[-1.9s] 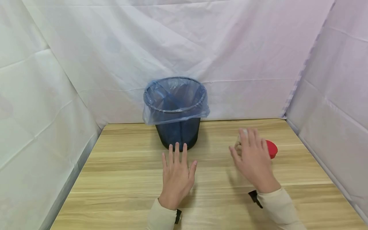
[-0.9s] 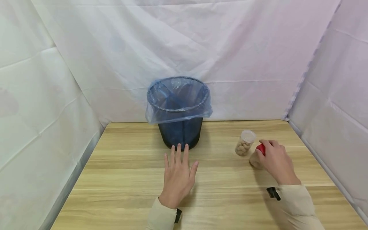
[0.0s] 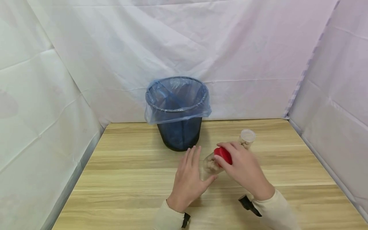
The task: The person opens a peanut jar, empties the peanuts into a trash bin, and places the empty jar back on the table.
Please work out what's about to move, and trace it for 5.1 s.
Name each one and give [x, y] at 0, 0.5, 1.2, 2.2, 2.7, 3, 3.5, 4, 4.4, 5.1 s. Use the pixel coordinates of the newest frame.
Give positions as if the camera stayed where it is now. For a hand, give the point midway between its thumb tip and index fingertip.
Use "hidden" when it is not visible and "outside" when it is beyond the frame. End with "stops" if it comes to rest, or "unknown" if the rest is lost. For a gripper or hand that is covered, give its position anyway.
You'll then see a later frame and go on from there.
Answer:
wide clear plastic jar: [212, 164] [202, 166] [197, 162] [193, 160] stops
red jar lid: [223, 157] [211, 160] [210, 159] [205, 158] [205, 157] [205, 158] [206, 158] stops
left hand: [208, 161] [208, 163] [201, 161] [198, 160] stops
right hand: [217, 153] [204, 157] [207, 155] [203, 155] [202, 156] [202, 159] [203, 157] [201, 157] [201, 162] [203, 160]

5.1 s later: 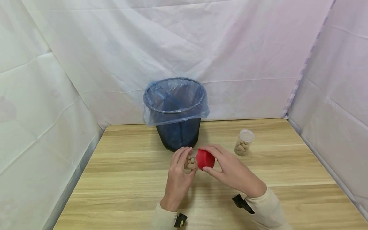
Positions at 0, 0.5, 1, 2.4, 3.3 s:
wide clear plastic jar: [191, 161] [182, 155] [168, 153] [146, 142] [148, 98]
red jar lid: [206, 159] [230, 145] [272, 148] [262, 169] [262, 169]
left hand: [195, 160] [181, 156] [167, 154] [146, 143] [146, 97]
right hand: [202, 160] [229, 144] [272, 146] [265, 145] [220, 83]

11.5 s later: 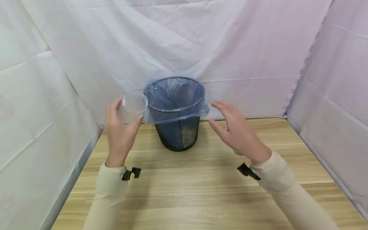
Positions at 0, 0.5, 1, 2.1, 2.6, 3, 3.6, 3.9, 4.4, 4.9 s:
wide clear plastic jar: [132, 107] [128, 143] [128, 162] [132, 166] stops
narrow clear plastic jar: hidden [241, 144] [241, 144] [241, 144] [241, 144] [233, 150] [202, 154] [198, 153] [194, 152] [193, 154]
translucent white jar lid: hidden [245, 134] [245, 134] [245, 134] [245, 134] [237, 139] [213, 147] [211, 146] [209, 147] [207, 150]
left hand: [131, 107] [128, 143] [127, 163] [121, 160] [138, 152] [161, 151] [197, 154] [200, 153] [195, 152] [194, 154]
right hand: [211, 112] [215, 139] [217, 148] [240, 142] [239, 135] [233, 138] [206, 148] [204, 147] [203, 147] [202, 153]

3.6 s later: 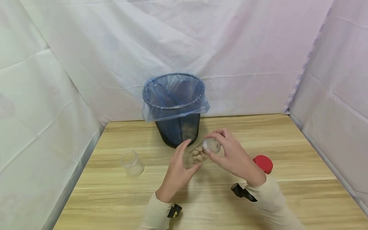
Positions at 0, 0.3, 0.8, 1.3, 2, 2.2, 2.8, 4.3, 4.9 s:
narrow clear plastic jar: [200, 152] [196, 151] [193, 150] [191, 152] [190, 151] [191, 151] [192, 150] [191, 152] [185, 151]
translucent white jar lid: [212, 145] [209, 144] [207, 145] [205, 148] [204, 148] [204, 148] [206, 146] [207, 147] [227, 146]
left hand: [197, 152] [199, 151] [195, 150] [194, 152] [193, 150] [193, 150] [193, 150] [192, 151] [184, 152]
right hand: [206, 146] [203, 145] [203, 145] [201, 151] [203, 149] [202, 149] [203, 146] [207, 148] [222, 145]

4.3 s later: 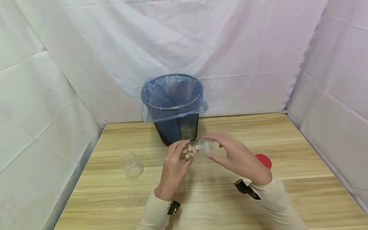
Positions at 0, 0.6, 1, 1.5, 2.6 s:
narrow clear plastic jar: [190, 151] [185, 150] [171, 147] [150, 137] [135, 90]
translucent white jar lid: [206, 147] [226, 145] [230, 151] [233, 152] [233, 152]
left hand: [192, 151] [184, 152] [172, 149] [150, 138] [133, 89]
right hand: [206, 148] [221, 144] [228, 153] [230, 140] [202, 79]

